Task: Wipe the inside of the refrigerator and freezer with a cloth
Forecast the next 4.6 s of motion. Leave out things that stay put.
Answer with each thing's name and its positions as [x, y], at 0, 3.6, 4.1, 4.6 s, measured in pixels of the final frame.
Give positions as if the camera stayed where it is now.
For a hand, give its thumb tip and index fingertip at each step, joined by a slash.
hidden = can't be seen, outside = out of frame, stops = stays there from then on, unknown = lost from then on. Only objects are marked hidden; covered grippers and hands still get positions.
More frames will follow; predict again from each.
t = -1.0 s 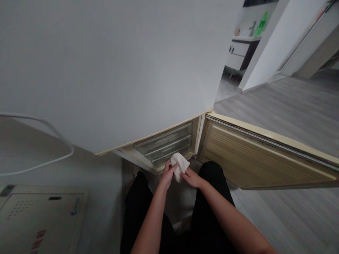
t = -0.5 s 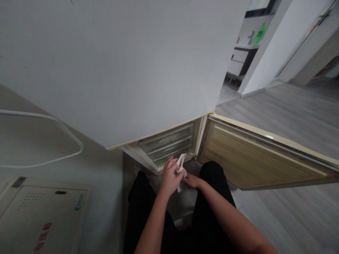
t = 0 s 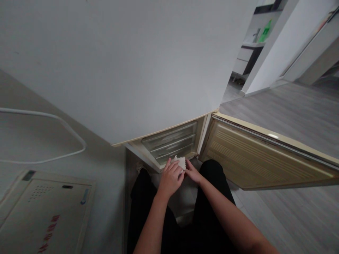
white cloth: [180, 163] hidden hidden [159, 155]
left hand: [183, 173]/[184, 173] [172, 178]/[173, 175] [172, 175]/[173, 174] [173, 183]/[175, 176]

